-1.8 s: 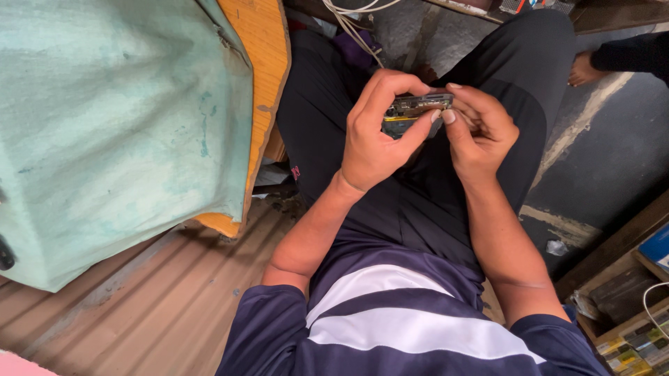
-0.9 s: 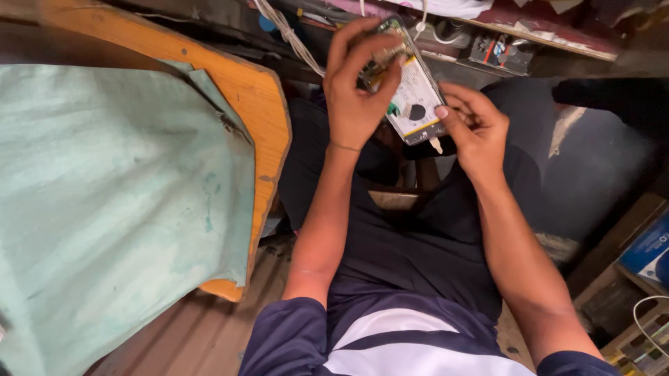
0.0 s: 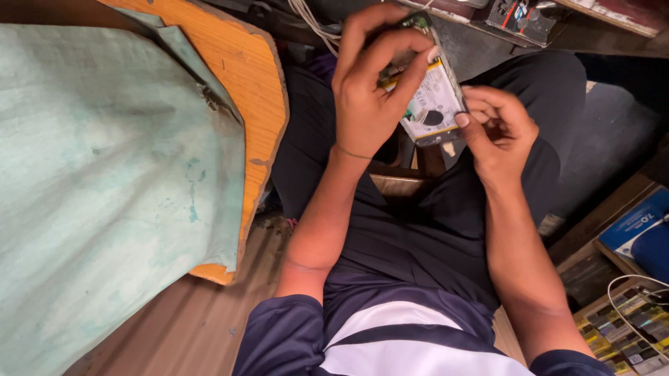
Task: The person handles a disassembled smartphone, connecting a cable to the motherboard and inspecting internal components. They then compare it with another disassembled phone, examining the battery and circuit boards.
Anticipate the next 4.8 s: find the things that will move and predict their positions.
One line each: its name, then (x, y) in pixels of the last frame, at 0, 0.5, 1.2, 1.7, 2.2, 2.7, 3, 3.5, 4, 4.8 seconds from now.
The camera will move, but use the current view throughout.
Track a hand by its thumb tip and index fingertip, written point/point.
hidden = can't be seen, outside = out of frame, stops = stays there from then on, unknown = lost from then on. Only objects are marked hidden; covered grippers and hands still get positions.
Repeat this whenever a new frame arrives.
opened black smartphone: (423, 86) (450, 116) (449, 112) (452, 113) (448, 113) (452, 115) (451, 116) (454, 115) (454, 115) (428, 79)
white battery with yellow edges: (431, 102) (451, 134) (450, 129) (451, 130) (446, 129) (440, 125) (434, 122) (437, 120) (436, 122) (427, 98)
phone motherboard with copper shield: (410, 44) (456, 78) (456, 86) (459, 89) (457, 89) (465, 91) (468, 93) (471, 94) (471, 94) (430, 42)
white charging cable: (448, 148) (447, 169) (445, 162) (444, 161) (440, 164) hidden hidden hidden hidden (426, 143)
left hand: (434, 53)/(425, 43) (471, 95)/(471, 83) (462, 94)/(457, 85) (464, 94)/(461, 88) (465, 94)/(458, 87) (466, 98)/(463, 92) (468, 98)/(464, 95) (470, 95)/(466, 97) (468, 95)/(463, 96) (438, 46)/(429, 12)
right hand: (460, 113)/(470, 92) (477, 95)/(484, 85) (474, 95)/(480, 93) (473, 92)/(480, 94) (471, 95)/(477, 95) (475, 96)/(481, 95) (476, 98)/(482, 102) (477, 98)/(482, 100) (477, 99)/(481, 103) (448, 74)/(451, 54)

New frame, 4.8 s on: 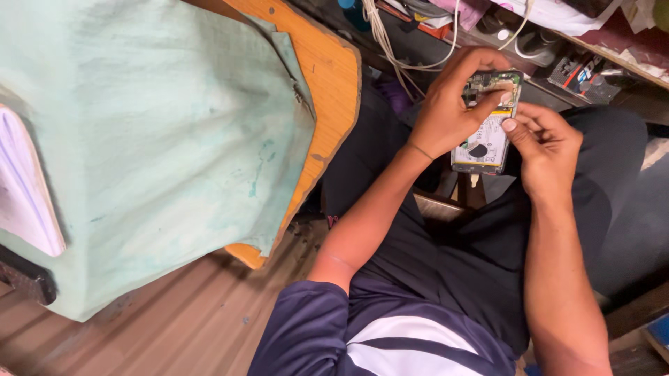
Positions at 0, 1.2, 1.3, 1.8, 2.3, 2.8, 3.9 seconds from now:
opened black smartphone: (487, 122) (434, 95) (437, 92) (451, 90) (460, 64) (481, 56) (485, 57)
white battery with yellow edges: (483, 139) hidden hidden hidden (464, 79) (480, 72) (484, 74)
phone motherboard with copper shield: (494, 91) hidden hidden hidden (457, 28) (488, 10) (490, 13)
white charging cable: (475, 180) (429, 165) (429, 162) (436, 158) (466, 133) (473, 131) (479, 132)
left hand: (502, 94)/(499, 65) (404, 76)/(453, 45) (408, 71)/(460, 42) (428, 69)/(476, 39) (443, 62)/(430, 17) (463, 69)/(445, 20) (475, 70)/(465, 27)
right hand: (506, 122)/(511, 104) (532, 93)/(523, 84) (529, 93)/(519, 84) (514, 95)/(506, 88) (465, 110)/(481, 73) (489, 102)/(501, 67) (493, 102)/(504, 68)

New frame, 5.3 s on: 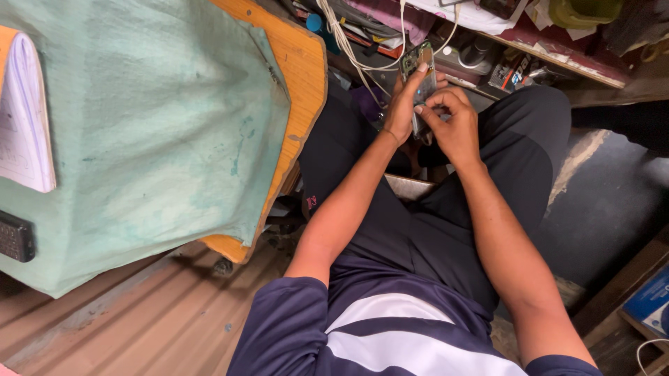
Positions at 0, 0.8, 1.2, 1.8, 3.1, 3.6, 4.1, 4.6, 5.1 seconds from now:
opened black smartphone: (420, 90) (415, 92) (415, 94) (428, 102) (425, 114) (422, 97) (414, 93) (410, 89) (406, 84)
white battery with yellow edges: (422, 100) (418, 106) (421, 104) (424, 114) (420, 125) (422, 107) (419, 105) (466, 84) (495, 74)
phone motherboard with copper shield: (417, 60) (413, 58) (412, 59) (435, 72) (439, 85) (422, 65) (414, 61) (405, 56) (396, 55)
white charging cable: hidden (424, 141) (422, 144) (415, 154) (402, 163) (418, 148) (420, 144) (420, 143) (422, 137)
left hand: (422, 61)/(431, 55) (413, 56)/(432, 59) (411, 54)/(433, 74) (424, 67)/(451, 78) (431, 77)/(450, 101) (418, 60)/(440, 67) (407, 56)/(434, 68) (391, 55)/(429, 61) (410, 79)/(419, 66)
right hand: (419, 109)/(427, 105) (425, 102)/(432, 103) (430, 97)/(435, 102) (445, 93)/(447, 84) (443, 101)/(450, 95) (426, 105)/(438, 98) (425, 105)/(432, 104) (496, 78)/(495, 75) (503, 76)/(502, 61)

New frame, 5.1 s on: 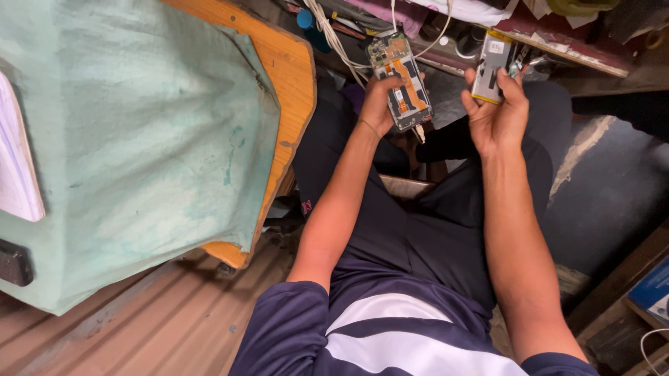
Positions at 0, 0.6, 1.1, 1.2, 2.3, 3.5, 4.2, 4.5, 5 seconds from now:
opened black smartphone: (400, 80) outside outside outside outside stops
white battery with yellow edges: (492, 67) (507, 61) (507, 61) (500, 58) (503, 52) (455, 60) (449, 64) stops
silver phone frame: hidden hidden hidden hidden (471, 21) (456, 49) stops
phone motherboard with copper shield: (390, 49) outside hidden hidden hidden hidden hidden hidden hidden
white charging cable: (419, 134) (417, 47) (425, 32) (425, 29) (430, 17) hidden hidden hidden hidden
left hand: (405, 75)/(414, 60) outside outside outside (466, 30)/(460, 6) (446, 87)/(445, 57) (439, 84)/(442, 62) (436, 85)/(441, 65) (442, 84)/(443, 70)
right hand: (501, 70)/(500, 53) (539, 57)/(508, 37) (508, 62)/(517, 34) (500, 68)/(521, 35) (499, 64)/(540, 38) (469, 69)/(485, 41) (472, 69)/(483, 45) (468, 76)/(472, 56) (467, 69)/(473, 52)

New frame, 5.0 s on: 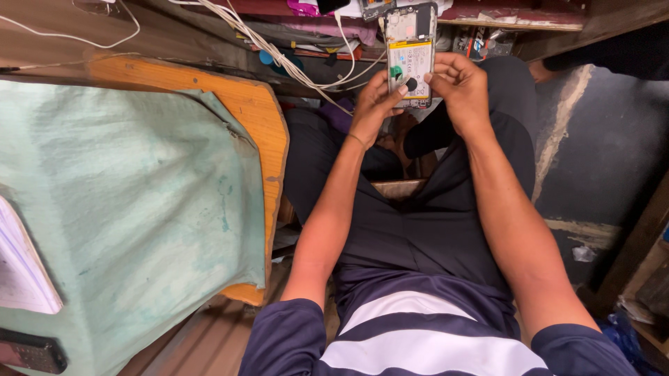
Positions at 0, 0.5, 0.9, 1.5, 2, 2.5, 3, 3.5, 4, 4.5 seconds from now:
opened black smartphone: (376, 7) (376, 7) (376, 7) outside (383, 4) (410, 78) (402, 85) (404, 89) (403, 89) (393, 78)
silver phone frame: (410, 56) (416, 64) (412, 56) outside hidden hidden hidden hidden hidden hidden
phone motherboard with copper shield: hidden hidden hidden hidden hidden (411, 43) (406, 50) (411, 56) (408, 61) (393, 76)
white charging cable: hidden hidden hidden (385, 35) (391, 57) (410, 137) (407, 140) (401, 144) (400, 143) (401, 135)
left hand: (406, 87)/(404, 73) (411, 91)/(407, 84) (412, 82)/(409, 73) (382, 2)/outside (384, 26)/(379, 15) (402, 122)/(396, 102) (415, 109)/(401, 74) (408, 114)/(396, 76) (408, 113)/(393, 77) (401, 109)/(389, 78)
right hand: (423, 69)/(424, 52) (423, 69)/(427, 56) (419, 76)/(424, 53) outside outside (432, 61)/(433, 25) (416, 70)/(417, 41) (416, 75)/(420, 49) (417, 70)/(430, 55) (410, 79)/(410, 77)

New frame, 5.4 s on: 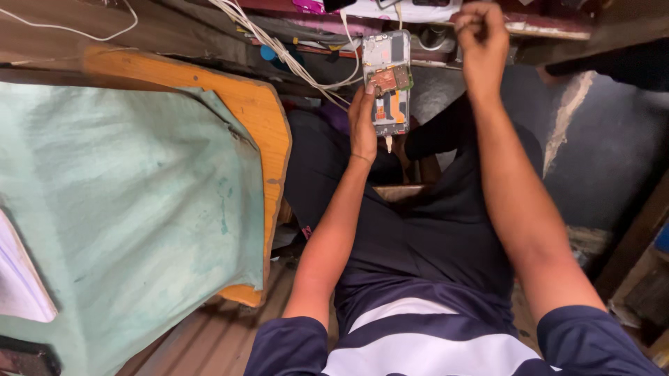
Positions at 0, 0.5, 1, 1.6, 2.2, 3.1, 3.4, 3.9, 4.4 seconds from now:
white battery with yellow edges: hidden hidden (443, 12) (437, 85) (430, 88) stops
silver phone frame: hidden hidden (443, 8) (438, 72) (431, 78) stops
left hand: (367, 88)/(382, 82) (369, 92)/(377, 83) (363, 88)/(368, 76) (358, 94)/(370, 83) stops

